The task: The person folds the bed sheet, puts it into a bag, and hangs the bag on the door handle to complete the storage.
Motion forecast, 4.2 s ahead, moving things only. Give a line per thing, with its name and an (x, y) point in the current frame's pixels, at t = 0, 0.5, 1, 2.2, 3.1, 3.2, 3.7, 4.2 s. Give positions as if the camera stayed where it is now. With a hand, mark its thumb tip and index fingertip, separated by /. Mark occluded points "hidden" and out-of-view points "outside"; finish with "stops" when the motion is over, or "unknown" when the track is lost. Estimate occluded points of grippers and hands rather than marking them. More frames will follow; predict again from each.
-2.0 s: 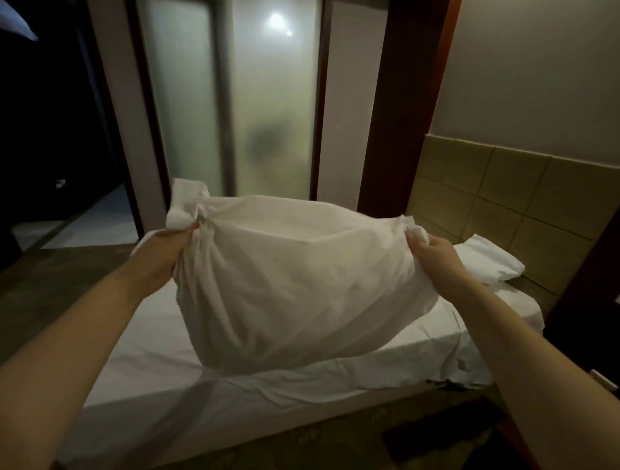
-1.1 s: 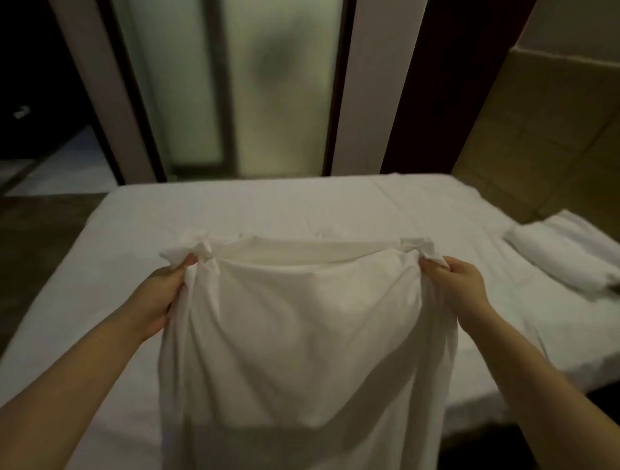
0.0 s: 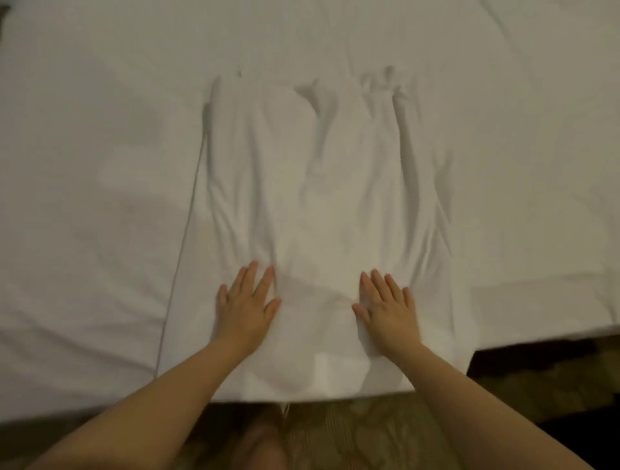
white bed sheet: (312, 242) (312, 242) (313, 225) (346, 468) (293, 248) (293, 248) (307, 248) (361, 227)
left hand: (279, 296)/(268, 265) (252, 410)/(273, 360) (256, 348)/(261, 344) unknown
right hand: (357, 300)/(365, 269) (349, 401)/(349, 357) (349, 391)/(358, 347) outside (338, 190)/(342, 175) (333, 214)/(335, 196) (392, 215)/(432, 192) (402, 177)/(396, 159)

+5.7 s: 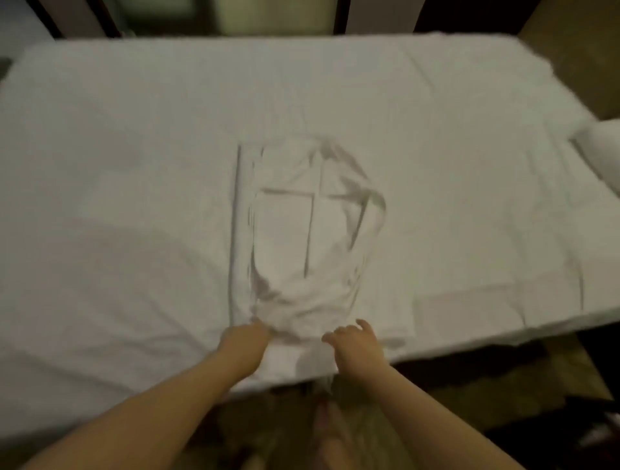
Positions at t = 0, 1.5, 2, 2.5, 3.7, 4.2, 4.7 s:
white bed sheet: (302, 242) (315, 225) (305, 228) (304, 227) (304, 245) (309, 247) (310, 245)
left hand: (258, 338)/(264, 334) (329, 171)/(322, 143) (250, 132)/(250, 137) (270, 137)/(268, 137) (248, 309)/(250, 303) (264, 319)/(259, 299) (259, 319)/(254, 331)
right hand: (343, 346)/(325, 334) (345, 160)/(352, 171) (286, 156)/(289, 148) (284, 150)/(288, 136) (257, 309)/(259, 291) (278, 324)/(286, 300) (271, 334)/(290, 306)

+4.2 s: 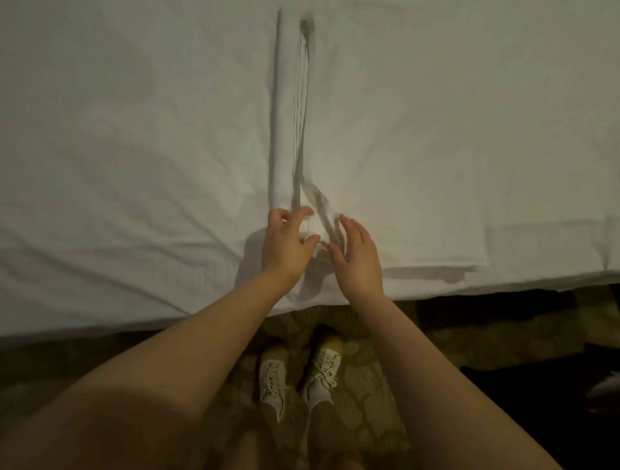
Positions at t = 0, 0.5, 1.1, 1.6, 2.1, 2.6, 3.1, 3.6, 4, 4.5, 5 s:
white bed sheet: (378, 145) (381, 143) (383, 149) (384, 156) (440, 270) (421, 248) (371, 233) (367, 229) (364, 244) (508, 200) outside
left hand: (315, 230)/(308, 207) (308, 230)/(302, 244) (363, 255)/(362, 232) (326, 232)/(332, 221) (361, 327)/(343, 336) (346, 176)/(336, 188) (364, 170)/(344, 148) (362, 158)/(344, 166) (362, 171)/(349, 182) (548, 125)/(492, 139) outside
right hand: (331, 237)/(341, 212) (324, 248)/(347, 219) (371, 261)/(389, 224) (423, 252)/(411, 228) (498, 342)/(491, 335) (502, 187)/(514, 203) (381, 189)/(380, 169) (381, 166)/(385, 165) (365, 205)/(366, 187) (529, 189)/(525, 187) outside

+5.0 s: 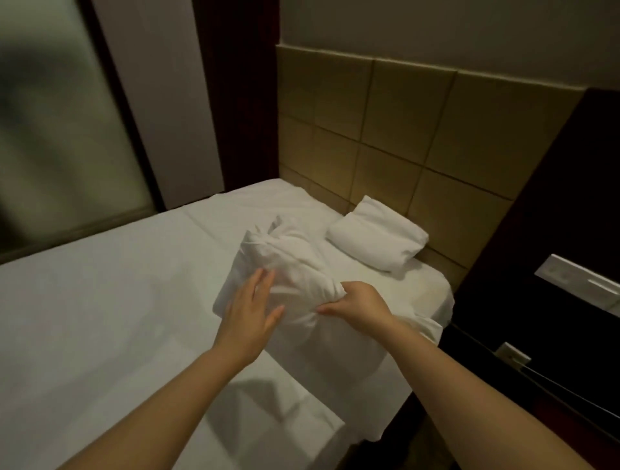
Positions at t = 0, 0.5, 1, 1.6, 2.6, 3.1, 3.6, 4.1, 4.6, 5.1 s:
white bed sheet: (325, 325) (353, 258) (340, 277) (340, 277) (340, 277) hidden hidden hidden hidden hidden
thick folded white linen: (378, 235) (378, 235) (378, 235) (375, 237) (362, 239) (332, 282) stops
left hand: (288, 302)/(273, 268) (329, 247)/(298, 245) (341, 269)/(330, 263) (366, 241)/(345, 253) (335, 227)/(339, 234) (311, 258)/(304, 270) (323, 262)/(314, 254) (322, 277)/(314, 273) (364, 299)/(356, 300) (365, 311)/(355, 295)
right hand: (310, 308)/(329, 306) (361, 235)/(368, 235) (366, 256)/(372, 247) (393, 235)/(398, 229) (378, 212)/(382, 218) (354, 263)/(366, 257) (322, 262)/(318, 254) (321, 272)/(317, 262) (359, 293)/(360, 284) (370, 311)/(386, 303)

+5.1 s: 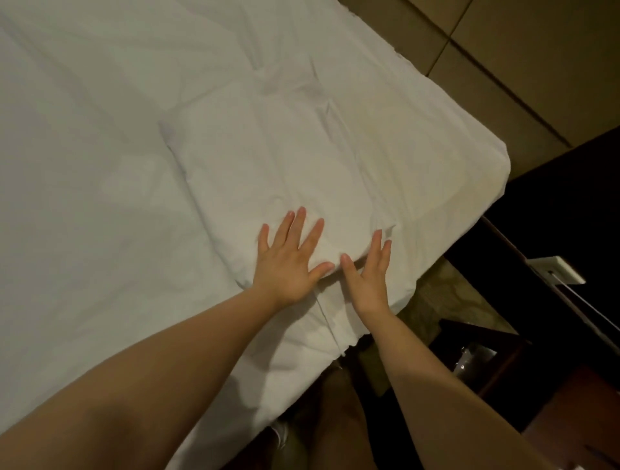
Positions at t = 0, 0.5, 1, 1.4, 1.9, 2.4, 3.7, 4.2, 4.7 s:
white bed sheet: hidden hidden (297, 216) (256, 160) (230, 124) (220, 153) (244, 162) (234, 220) (177, 246)
thick folded white linen: (276, 184) (276, 184) (269, 163) (245, 135) (215, 119) (212, 147) (237, 151) (239, 204) (181, 223)
left hand: (330, 257)/(318, 216) (332, 273)/(326, 214) (309, 219)/(307, 161) (239, 118)/(239, 110) (233, 110)/(177, 64) (191, 144)/(174, 119) (199, 133)/(195, 81) (172, 151)/(137, 129) (107, 162)/(105, 193)
right hand: (341, 250)/(378, 227) (330, 235)/(379, 220) (330, 171)/(365, 135) (243, 110)/(248, 54) (198, 54)/(220, 32) (150, 66)/(160, 89) (178, 89)/(201, 110) (229, 130)/(265, 162) (133, 176)/(165, 157)

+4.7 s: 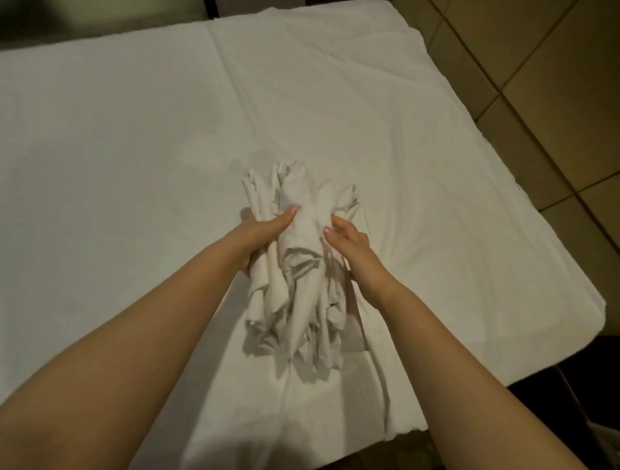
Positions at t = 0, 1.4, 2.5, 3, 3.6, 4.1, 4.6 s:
white bed sheet: (295, 276) (302, 282) (20, 373) hidden hidden hidden hidden
thick folded white linen: (302, 257) (298, 264) outside hidden hidden hidden hidden
left hand: (302, 205)/(266, 216) (284, 236)/(269, 227) outside unknown
right hand: (322, 224)/(332, 211) (342, 234)/(359, 224) outside unknown

